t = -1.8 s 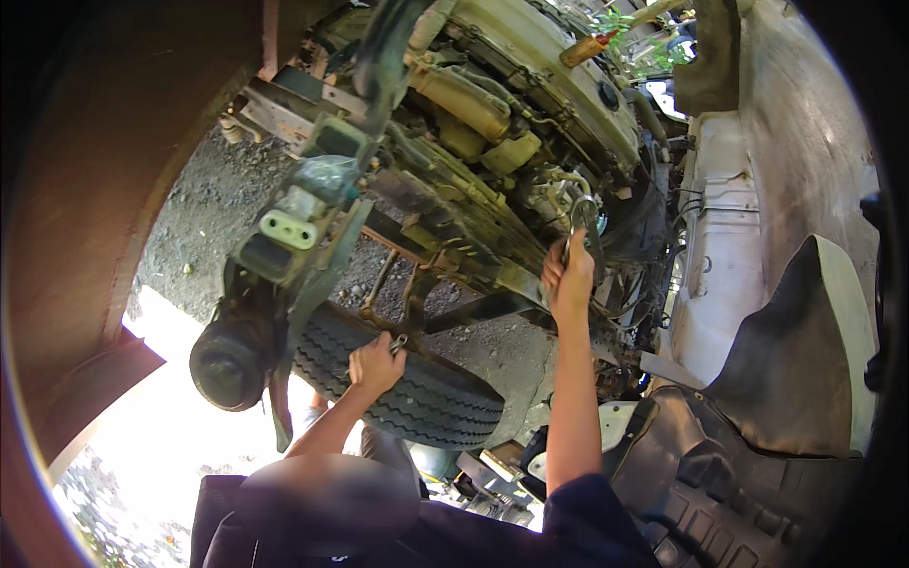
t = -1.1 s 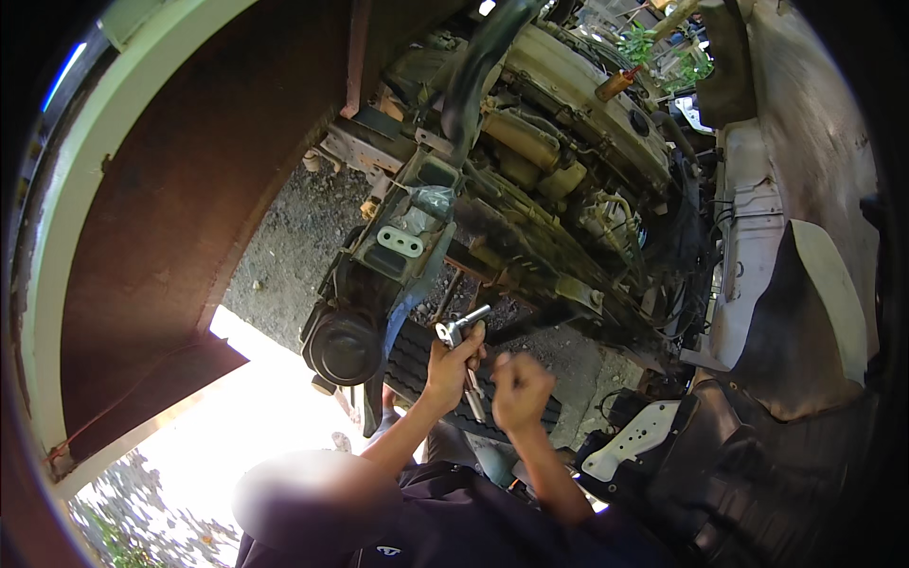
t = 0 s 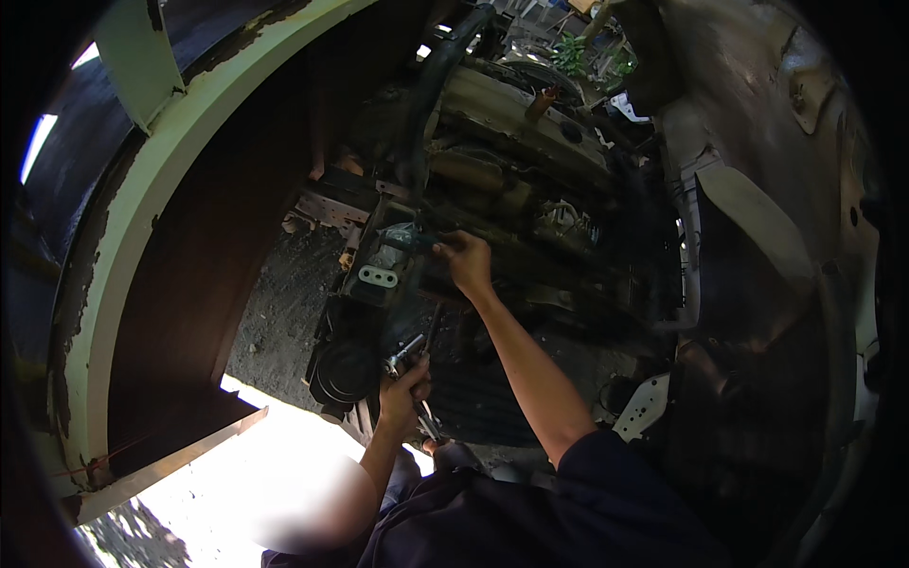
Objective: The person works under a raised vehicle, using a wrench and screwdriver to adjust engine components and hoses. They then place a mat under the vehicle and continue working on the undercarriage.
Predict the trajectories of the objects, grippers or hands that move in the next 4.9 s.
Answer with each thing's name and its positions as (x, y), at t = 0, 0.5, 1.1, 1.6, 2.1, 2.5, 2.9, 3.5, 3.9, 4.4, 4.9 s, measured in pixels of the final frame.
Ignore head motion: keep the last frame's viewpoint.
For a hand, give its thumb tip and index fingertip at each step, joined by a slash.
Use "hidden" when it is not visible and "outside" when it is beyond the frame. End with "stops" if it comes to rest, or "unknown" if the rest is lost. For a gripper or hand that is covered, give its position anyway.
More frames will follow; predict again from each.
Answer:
chrome ratchet wrench with socket: (409, 389) (411, 383) (443, 385) (441, 381) (479, 411) (486, 413) stops
steel combination spanner: (423, 402) (429, 389) (465, 377) (456, 394) (476, 413) stops
green-handled screwdriver: (422, 241) (538, 273) (474, 357) (520, 387) (560, 428) (565, 440) (552, 430) (540, 428) (526, 378) (499, 298) (496, 160)
left hand: (423, 360)/(418, 361) (408, 349)/(420, 344) (429, 337)/(460, 334) (448, 345)/(461, 355) (496, 422)/(501, 409) (502, 430)/(506, 417) (494, 429)/(504, 409) (510, 423)/(521, 395) (514, 380)/(517, 366) (492, 302)/(489, 297) (505, 158)/(486, 160)
right hand: (438, 246)/(442, 237) (553, 278)/(548, 276) (470, 370)/(469, 348) (503, 386)/(507, 373) (548, 426)/(554, 418) (553, 438)/(558, 432) (542, 429)/(549, 423) (529, 426)/(536, 418) (512, 374)/(515, 374) (517, 262)/(488, 266) (527, 148)/(502, 143)

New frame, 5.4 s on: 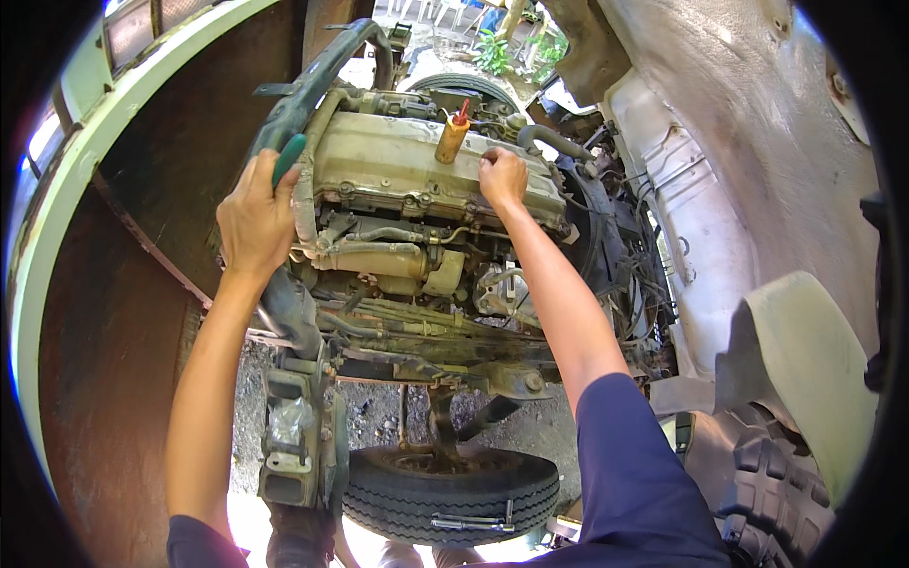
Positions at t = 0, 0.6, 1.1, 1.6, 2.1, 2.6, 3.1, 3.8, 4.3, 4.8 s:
amber oil bottle with red nozzle: (452, 138) (452, 138) (452, 138) (452, 138) (452, 138) (452, 138) (452, 138) (452, 138) (452, 138) (480, 379)
right hand: (483, 158)/(484, 157) (472, 143)/(476, 143) (478, 138)/(483, 135) (472, 136)/(481, 133) (479, 112)/(482, 111) (470, 97)/(470, 96) (466, 101)/(467, 102) (463, 107)/(467, 104) (446, 143)/(462, 120) (477, 378)/(494, 359)

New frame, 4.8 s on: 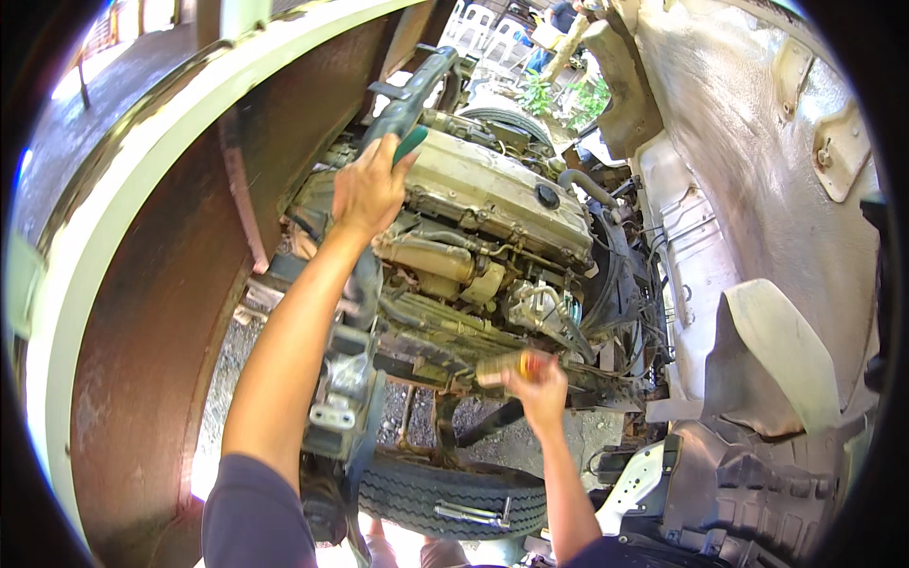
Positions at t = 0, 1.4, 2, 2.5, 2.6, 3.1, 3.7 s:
green-handled screwdriver: (406, 148) (235, 543) (384, 550) hidden hidden hidden hidden
amber oil bottle with red nozzle: (511, 369) outside outside outside outside outside outside
left hand: (411, 149)/(395, 145) (246, 539)/(241, 548) (381, 556)/(376, 557) (472, 460)/(468, 468) (469, 449)/(466, 457) (475, 459)/(470, 453) (461, 430)/(460, 423)
right hand: (506, 371)/(522, 358) outside outside outside outside outside outside

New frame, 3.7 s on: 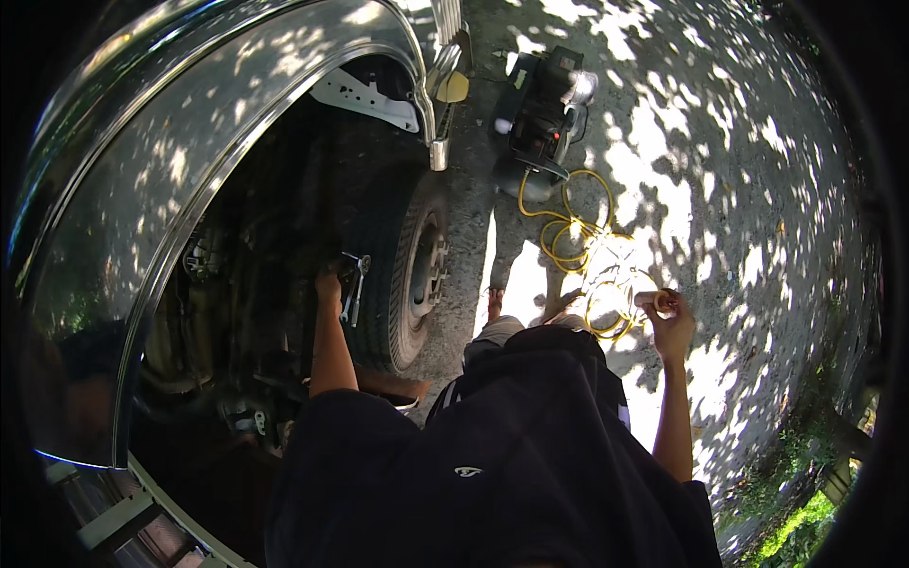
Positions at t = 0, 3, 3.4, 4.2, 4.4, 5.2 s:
amber oil bottle with red nozzle: (655, 301) (702, 14) outside outside outside outside
right hand: (644, 306)/(661, 292) (695, 11)/(702, 15) outside outside outside outside

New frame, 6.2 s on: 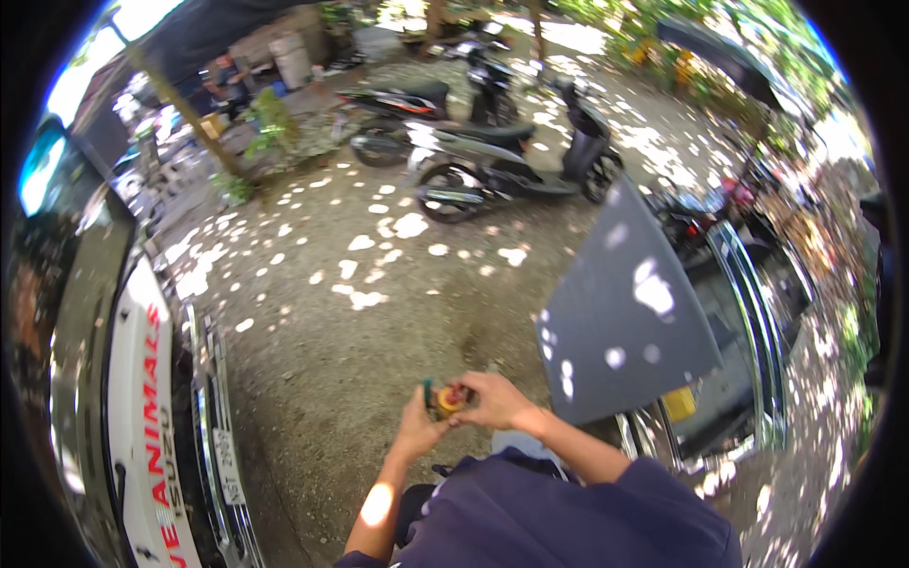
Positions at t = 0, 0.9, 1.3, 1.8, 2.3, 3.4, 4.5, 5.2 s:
green-handled screwdriver: (428, 396) (351, 449) (357, 519) (340, 534) (363, 556) (363, 542) outside outside
amber oil bottle with red nozzle: (449, 399) (357, 434) (356, 510) (333, 523) (354, 544) (351, 534) (286, 507) (291, 508)
gray rectangular mat: (625, 312) (596, 305) (509, 290) (338, 311) (282, 392) (289, 455) (285, 470) (285, 470)
left hand: (461, 419)/(437, 394) (382, 437)/(358, 438) (380, 506)/(366, 520) (353, 516)/(345, 529) (366, 534)/(361, 547) (358, 524)/(359, 538) outside outside
right hand: (450, 423)/(452, 384) (617, 275)/(624, 268) (498, 240)/(504, 235) (306, 275)/(311, 276) (284, 361)/(288, 357) (342, 475)/(338, 474) (295, 509)/(288, 504) (292, 449)/(291, 444)

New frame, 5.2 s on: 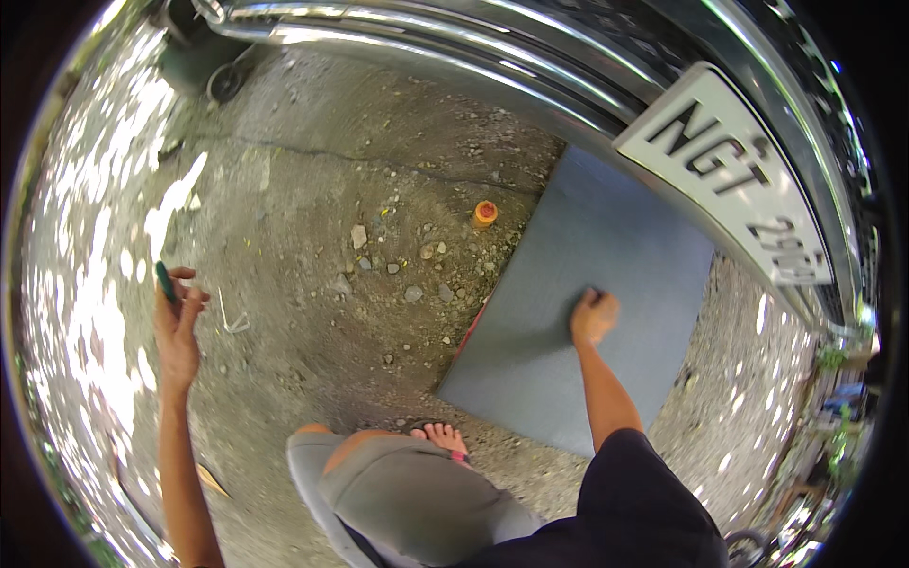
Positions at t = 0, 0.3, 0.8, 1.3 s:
green-handled screwdriver: (166, 284) (154, 337) (223, 502) (221, 553)
left hand: (192, 288)/(187, 274) (182, 328)/(179, 322) (255, 490)/(236, 480) (272, 549)/(210, 536)
right hand: (591, 290)/(600, 293) (631, 303)/(639, 307) (608, 296)/(615, 293) (601, 294)/(608, 292)

